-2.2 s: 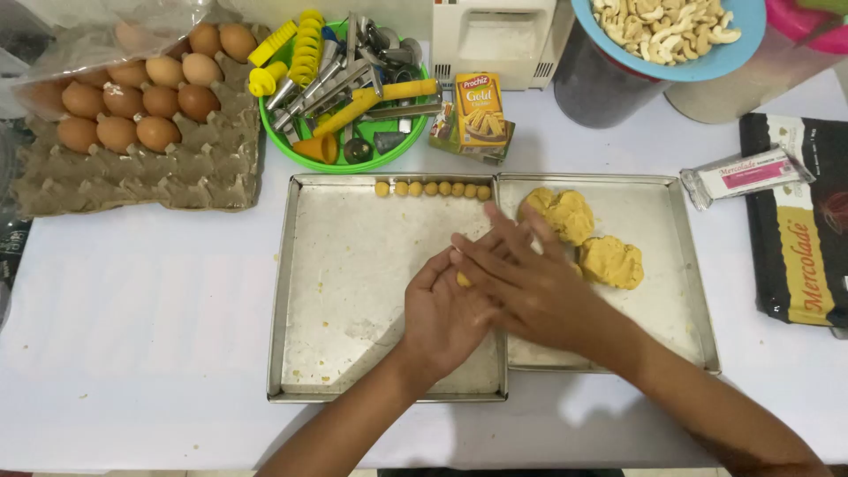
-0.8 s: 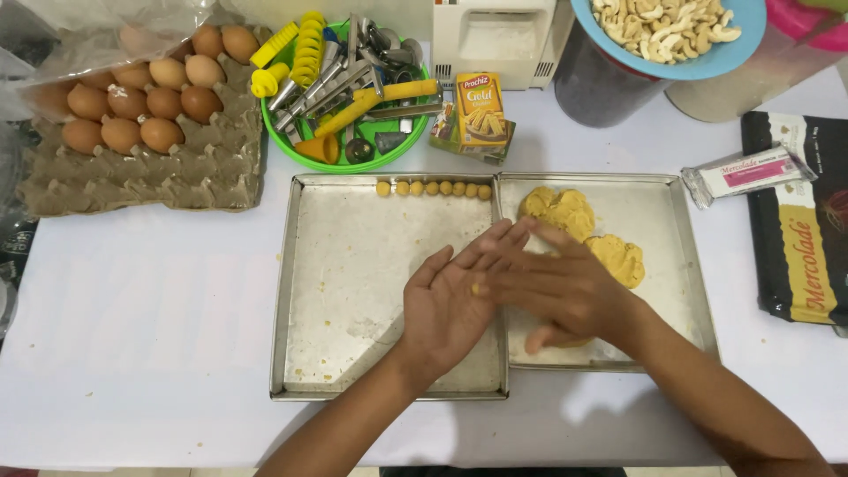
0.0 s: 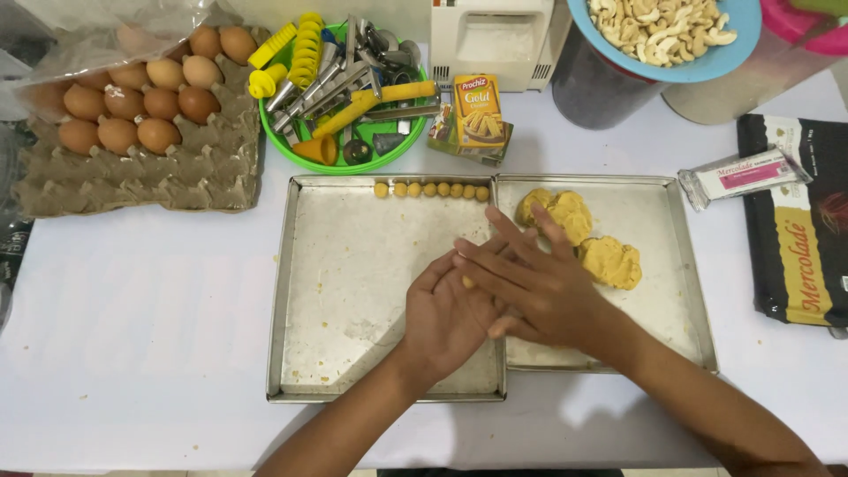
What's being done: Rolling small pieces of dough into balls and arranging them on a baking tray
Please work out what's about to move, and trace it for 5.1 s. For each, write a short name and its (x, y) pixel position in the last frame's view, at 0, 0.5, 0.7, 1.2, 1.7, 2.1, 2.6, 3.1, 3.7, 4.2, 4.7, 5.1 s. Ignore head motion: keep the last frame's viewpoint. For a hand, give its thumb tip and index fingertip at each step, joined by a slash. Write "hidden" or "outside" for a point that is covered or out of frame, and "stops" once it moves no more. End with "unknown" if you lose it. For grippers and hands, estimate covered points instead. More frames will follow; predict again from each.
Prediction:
small yellow dough ball: (468, 281) (473, 286) (475, 288) hidden hidden hidden hidden (455, 303) (464, 302) stops
left hand: (454, 248)/(515, 224) (451, 250)/(509, 226) (451, 249)/(504, 223) (452, 249)/(512, 223) (451, 243)/(511, 218) (447, 245)/(511, 220) (454, 249)/(506, 224) (454, 249)/(503, 226) (457, 251)/(508, 236) (458, 250)/(505, 237) stops
right hand: (482, 346)/(457, 265) (473, 384)/(436, 311) (492, 340)/(476, 282) (484, 385)/(440, 311) (511, 353)/(474, 285) (500, 392)/(448, 310) (529, 362)/(480, 297) (477, 299)/(465, 271) (469, 309)/(461, 295) stops

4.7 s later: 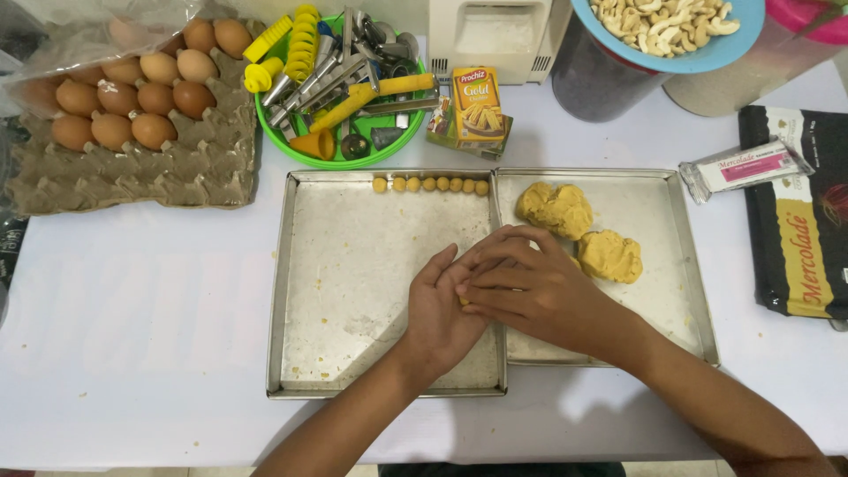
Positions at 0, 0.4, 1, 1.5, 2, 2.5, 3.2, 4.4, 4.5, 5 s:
small yellow dough ball: (464, 299) (464, 300) (465, 300) (465, 299) (464, 299) (464, 297) (470, 293) (364, 191) stops
right hand: (465, 308)/(463, 299) (464, 305)/(460, 297) (461, 306)/(461, 295) (463, 302)/(460, 296) (463, 304)/(460, 296) (465, 306)/(465, 294) (476, 296)/(474, 288) (366, 178)/(378, 185) (370, 176)/(380, 184) (381, 178)/(388, 188)

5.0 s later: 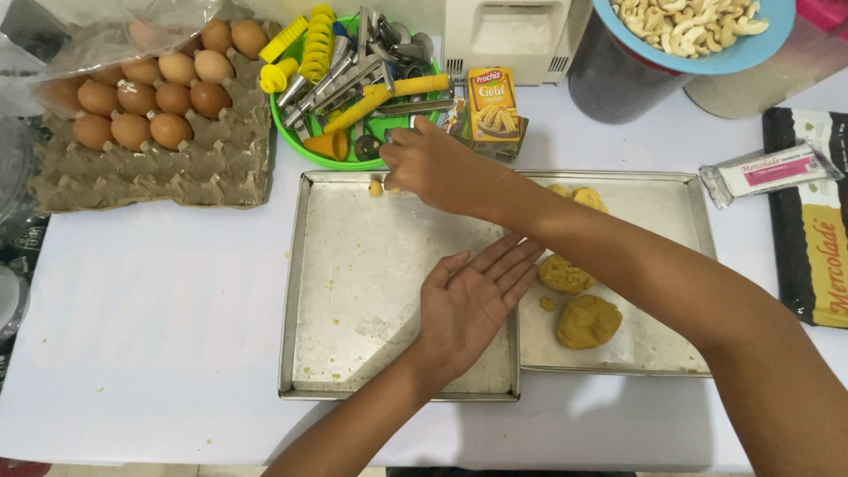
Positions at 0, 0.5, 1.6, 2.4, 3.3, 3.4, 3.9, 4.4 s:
small yellow dough piece: hidden hidden hidden hidden (511, 279) (495, 288) (483, 286) (480, 288)
left hand: (466, 252)/(519, 229) (464, 252)/(515, 229) (443, 254)/(498, 220) (443, 253)/(499, 222) (452, 252)/(510, 231) (452, 249)/(505, 246) (453, 246)/(510, 233) (453, 244)/(517, 226)
right hand: (392, 177)/(399, 187) (388, 170)/(389, 182) (546, 293)/(547, 274) (540, 275)/(549, 274) (502, 286)/(497, 262) (492, 300)/(486, 278) (491, 295)/(484, 289) (491, 295)/(483, 286)

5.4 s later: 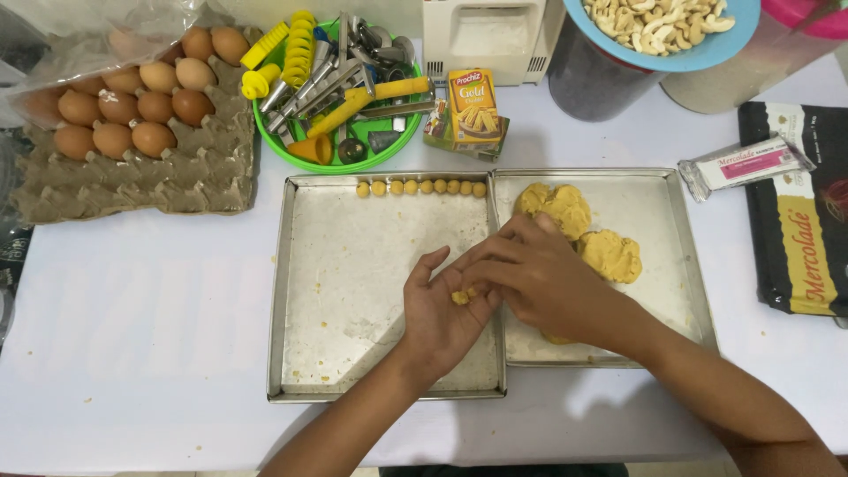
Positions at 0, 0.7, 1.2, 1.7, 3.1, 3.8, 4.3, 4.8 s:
left hand: (440, 250)/(496, 237) (442, 247)/(501, 233) (442, 249)/(497, 234) (436, 241)/(503, 226) (435, 241)/(501, 225) (429, 248)/(490, 222) (432, 252)/(492, 226) (429, 250)/(489, 219)
right hand: (482, 278)/(469, 287) (477, 289)/(479, 289) (480, 286)/(477, 290) (476, 287)/(466, 278) (478, 292)/(470, 269) (450, 322)/(448, 271) (447, 311)/(447, 307) (458, 309)/(448, 307)

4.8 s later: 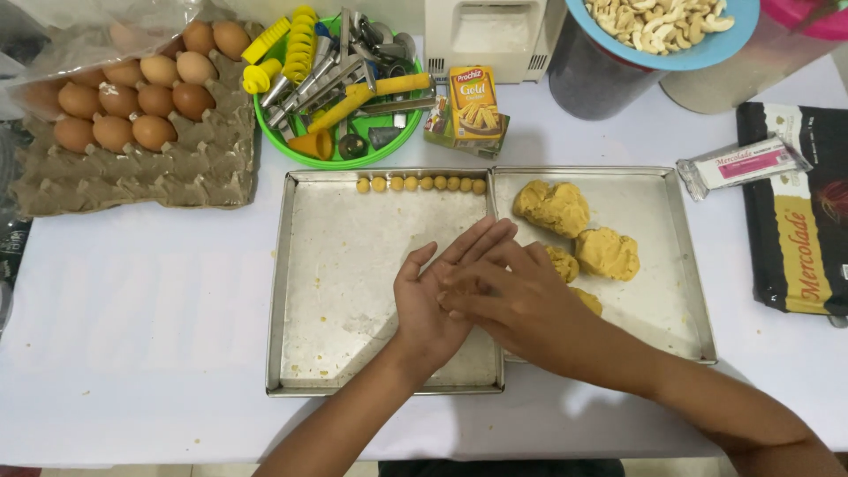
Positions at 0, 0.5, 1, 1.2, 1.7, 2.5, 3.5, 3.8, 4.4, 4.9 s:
small yellow dough piece: (456, 300) (457, 305) (462, 310) (462, 314) (461, 311) (461, 306) (460, 308) (460, 304) (473, 291) (476, 292)
left hand: (431, 248)/(491, 218) (436, 253)/(501, 228) (451, 245)/(499, 246) (448, 247)/(503, 245) (447, 249)/(513, 230) stops
right hand: (460, 306)/(450, 304) (480, 304)/(457, 301) (468, 317)/(454, 298) (467, 314)/(460, 309) (471, 300)/(464, 315) (476, 312)/(467, 296) (461, 320)/(463, 304) (464, 313)/(466, 305) (487, 295)/(476, 289) (495, 297)/(489, 299)

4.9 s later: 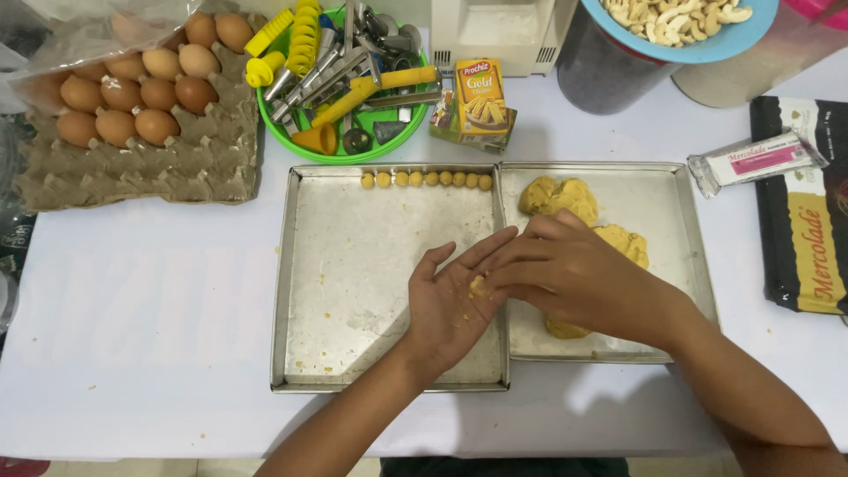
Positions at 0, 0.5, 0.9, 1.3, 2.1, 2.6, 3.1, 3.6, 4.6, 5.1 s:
small yellow dough piece: (478, 285) (474, 281) (475, 282) (475, 282) (458, 271) (465, 285) hidden hidden (475, 279) hidden
tiny yellow dough scrap: hidden (501, 271) (493, 282) (487, 290) (514, 263) hidden hidden hidden hidden hidden
left hand: (448, 247)/(511, 226) (448, 244)/(511, 227) (450, 243)/(514, 225) (446, 241)/(516, 222) (434, 241)/(484, 217) (439, 237)/(501, 219) (434, 234)/(500, 215) (430, 230)/(501, 213) (443, 240)/(496, 212) (454, 246)/(505, 219)
right hand: (498, 289)/(491, 291) (509, 267)/(503, 271) (498, 282)/(496, 273) (492, 287)/(487, 277) (542, 249)/(526, 237) (481, 287)/(465, 277) (484, 268)/(477, 283) (466, 312)/(452, 263) (504, 348)/(475, 280) (474, 345)/(446, 249)

